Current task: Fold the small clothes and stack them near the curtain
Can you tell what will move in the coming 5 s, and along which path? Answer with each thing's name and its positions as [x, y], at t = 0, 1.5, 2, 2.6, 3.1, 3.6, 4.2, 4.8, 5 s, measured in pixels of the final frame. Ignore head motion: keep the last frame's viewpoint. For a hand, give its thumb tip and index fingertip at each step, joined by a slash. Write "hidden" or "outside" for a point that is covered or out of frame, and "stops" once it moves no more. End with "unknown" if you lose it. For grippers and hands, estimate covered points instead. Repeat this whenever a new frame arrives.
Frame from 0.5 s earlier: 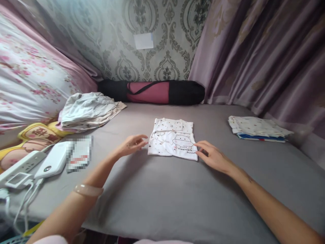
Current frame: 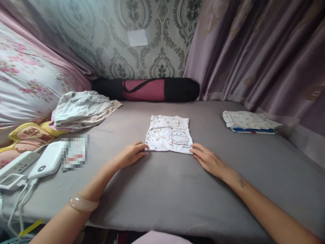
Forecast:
left hand: [146, 153]/[149, 150] [145, 154]/[150, 156] [147, 145]/[148, 144] [153, 127]/[153, 128] [153, 125]/[150, 126] [150, 124]/[147, 127] [165, 134]/[164, 129] [163, 135]/[157, 128] [163, 135]/[157, 128]
right hand: [196, 155]/[188, 152] [198, 156]/[193, 159] [197, 147]/[194, 146] [187, 128]/[188, 128] [189, 127]/[191, 128] [189, 128]/[191, 133] [167, 137]/[165, 130] [176, 136]/[178, 129] [181, 137]/[183, 130]

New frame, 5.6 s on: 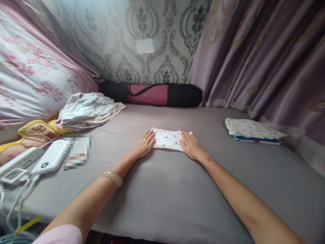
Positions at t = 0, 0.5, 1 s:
right hand: [180, 140]/[181, 132] [177, 138]/[177, 132] [167, 141]/[165, 136]

